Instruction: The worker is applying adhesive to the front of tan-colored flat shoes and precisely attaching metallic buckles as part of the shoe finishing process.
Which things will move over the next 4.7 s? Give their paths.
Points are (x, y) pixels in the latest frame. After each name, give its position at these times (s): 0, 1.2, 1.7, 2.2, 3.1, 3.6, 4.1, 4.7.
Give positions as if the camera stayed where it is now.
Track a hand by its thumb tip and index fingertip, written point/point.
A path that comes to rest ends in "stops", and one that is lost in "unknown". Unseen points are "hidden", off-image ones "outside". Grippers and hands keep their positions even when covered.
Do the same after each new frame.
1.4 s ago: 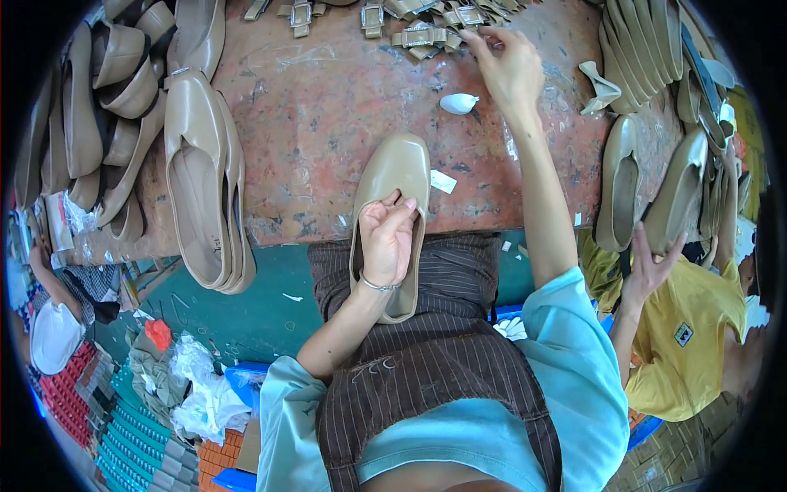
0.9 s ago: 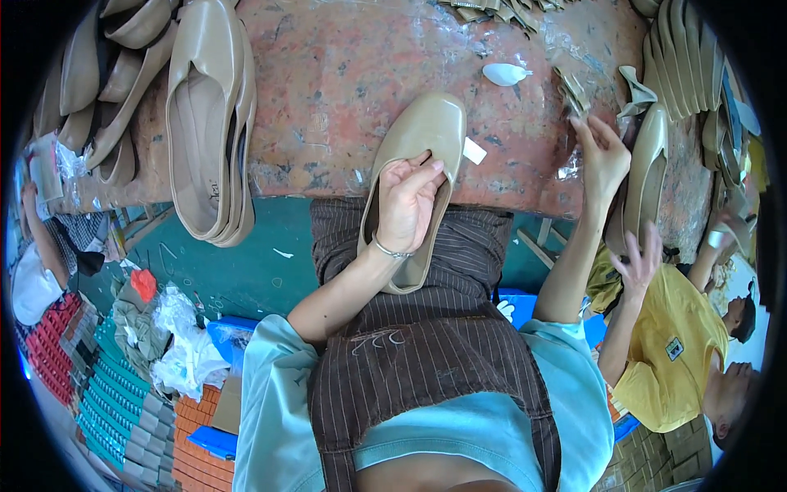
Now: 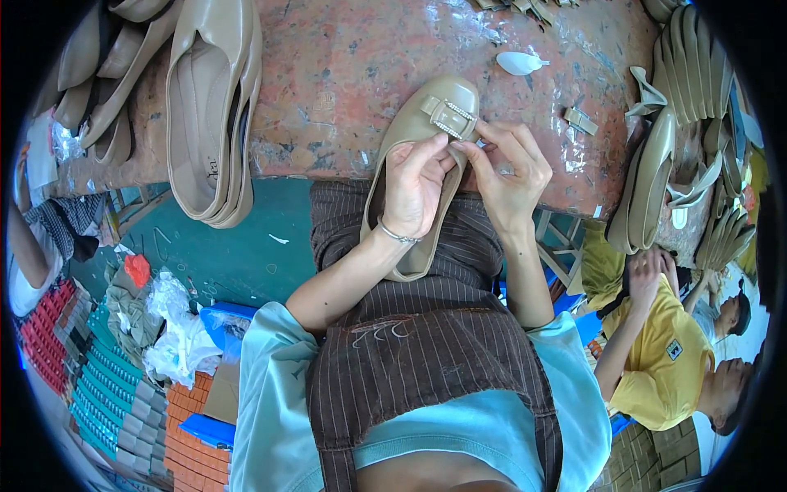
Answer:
tan flat shoe: (204, 101) (204, 101) (204, 101) (204, 101) (399, 152) (408, 172) stops
tan strap with metal buckle: (451, 118) (449, 118) (422, 137) hidden hidden hidden hidden hidden
small white glue bottle: (520, 61) (520, 61) (520, 61) (520, 61) (553, 93) (492, 133) (475, 126) (467, 125)
left hand: (444, 137)/(453, 125) (419, 110)/(451, 108) (406, 142)/(424, 129) unknown
right hand: (467, 144)/(479, 120) (462, 139)/(471, 110) (540, 127)/(541, 109) (510, 92)/(547, 58) (536, 94)/(545, 85) (484, 140)/(492, 118) (474, 137)/(479, 118) (471, 135)/(476, 118)

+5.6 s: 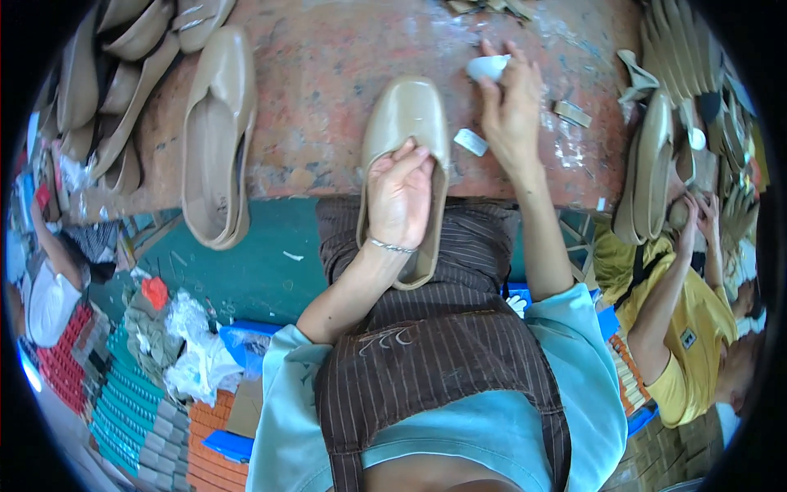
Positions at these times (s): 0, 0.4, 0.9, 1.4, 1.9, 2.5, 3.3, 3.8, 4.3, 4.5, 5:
tan flat shoe: (403, 178) (401, 178) (402, 182) (406, 184) (406, 180) (134, 240) hidden hidden hidden hidden hidden
tan flat shoe: (218, 135) (218, 135) (218, 135) (218, 135) (218, 135) (218, 135) (218, 135) (233, 136) (246, 135) (229, 145) (226, 136)
tan strap with metal buckle: (572, 113) (567, 112) (463, 138) (414, 122) (411, 119) hidden hidden hidden hidden hidden hidden
left hand: (418, 153)/(406, 145) (413, 153)/(404, 141) (414, 148)/(410, 135) (419, 149)/(423, 130) (416, 127)/(423, 115) (112, 340)/(83, 288) unknown
right hand: (486, 81)/(496, 56) (570, 126)/(577, 102) (485, 139)/(478, 121) (431, 119)/(431, 111) (433, 119)/(452, 106) (529, 113)/(532, 104) unknown

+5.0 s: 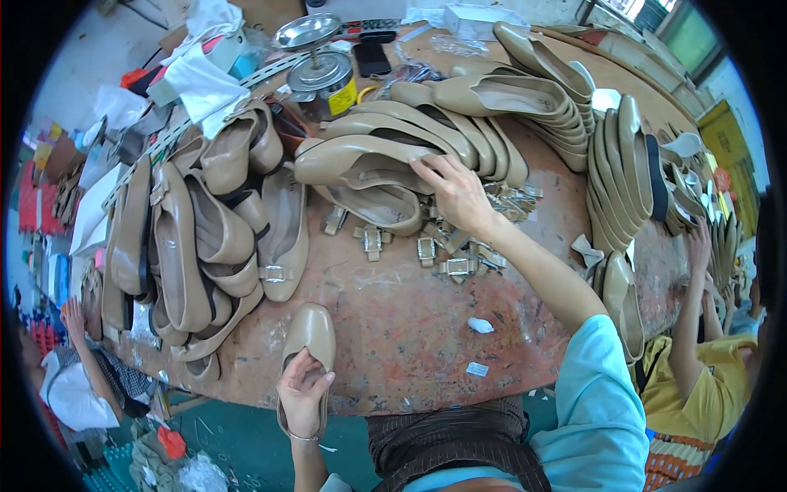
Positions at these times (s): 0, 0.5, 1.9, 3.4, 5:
tan flat shoe: (366, 162) (367, 160) (418, 82) (372, 302) (370, 306)
tan flat shoe: (384, 127) (376, 129) (428, 139) (395, 304) (388, 316)
white wiping cloth: hidden hidden (336, 134) (349, 91) (310, 28)
left hand: (331, 376)/(311, 349) (314, 367)/(311, 352) (322, 361)/(323, 349) (423, 380)/(401, 378) (393, 307)/(362, 276)
right hand: (441, 188)/(416, 162) (417, 153)/(406, 127) (424, 117)/(433, 92) (375, 71)/(368, 66) (317, 10)/outside

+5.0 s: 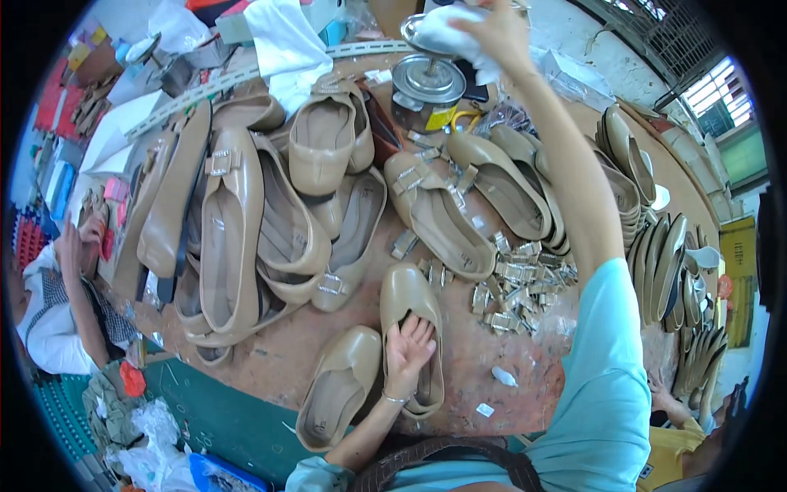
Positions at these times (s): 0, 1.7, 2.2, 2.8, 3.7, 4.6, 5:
tan flat shoe: (412, 335) (404, 344) (401, 444) (402, 334) (363, 341) stops
tan flat shoe: (435, 344) (435, 344) (435, 344) (435, 344) (423, 363) (444, 469) (435, 464)
white wiping cloth: (453, 34) hidden (549, 462) (496, 467) (496, 453) (480, 472) (448, 488)
left hand: (438, 344)/(413, 305) (399, 379)/(376, 304) (369, 467)/(384, 401) (436, 374)/(414, 353) (438, 369)/(421, 355) (445, 486)/(455, 450) (433, 487)/(441, 446)

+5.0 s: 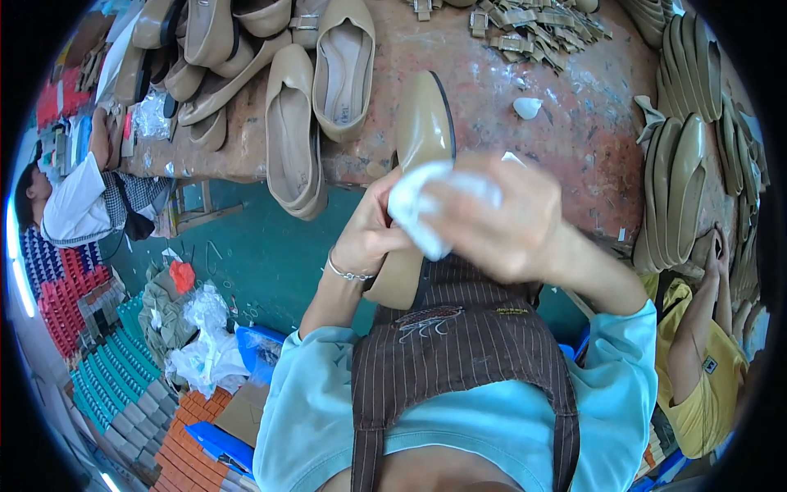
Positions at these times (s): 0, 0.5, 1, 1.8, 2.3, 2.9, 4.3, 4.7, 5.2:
tan flat shoe: (291, 127) (291, 127) (291, 127) (297, 121) (242, 128) (326, 146) (415, 165) (408, 152) (413, 154)
tan flat shoe: (418, 178) (420, 195) (387, 85) (342, 78) stops
white wiping cloth: (430, 203) (446, 86) (558, 186) (500, 186) (473, 127) (358, 186) outside hidden hidden
stack of nested tan shoes: (671, 192) (671, 192) (671, 192) (671, 192) (671, 192) (671, 192) (671, 192) (671, 192) (619, 168)
left hand: (426, 241)/(437, 172) (432, 240)/(442, 195) (417, 128)/(411, 108) (284, 101)/(289, 93) (241, 170)/(216, 111) (331, 225)/(321, 116) (424, 164)/(426, 133) (409, 155)/(414, 128) (414, 144)/(416, 113)
right hand: (455, 215)/(442, 199) (469, 120)/(456, 101) (565, 196)/(545, 176) (515, 179)/(504, 167) (483, 145)/(471, 105) (387, 183)/(356, 165) outside unknown

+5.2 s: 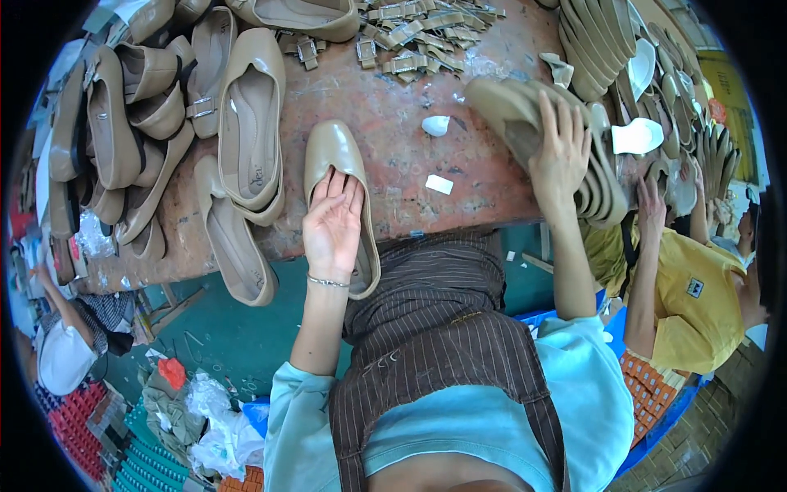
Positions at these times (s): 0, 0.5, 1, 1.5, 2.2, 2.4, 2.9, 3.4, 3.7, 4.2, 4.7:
tan flat shoe: (341, 207) (339, 202) (363, 233) (367, 233) stops
small white glue bottle: (435, 125) (435, 125) (436, 123) (405, 182) (386, 188) (383, 188) (380, 189) (401, 167) (401, 120) stops
stack of nested tan shoes: (547, 148) (558, 132) stops
left hand: (339, 197)/(332, 163) (333, 181)/(323, 167) (375, 220)/(358, 216) (383, 208)/(374, 195) (383, 204)/(380, 192) (384, 204)/(382, 192) (383, 202)/(382, 190) (382, 204)/(378, 192) (382, 213)/(372, 198) (374, 213)/(361, 217) (353, 213)/(361, 198)
right hand: (547, 142)/(545, 95) (451, 138)/(467, 102) (428, 132)/(433, 116) (405, 196)/(402, 174) (392, 195)/(396, 182) (390, 195)/(392, 182) (390, 195)/(398, 185) (409, 175)/(404, 159) (403, 129)/(400, 112) (423, 66)/(411, 50) (444, 77)/(442, 60)

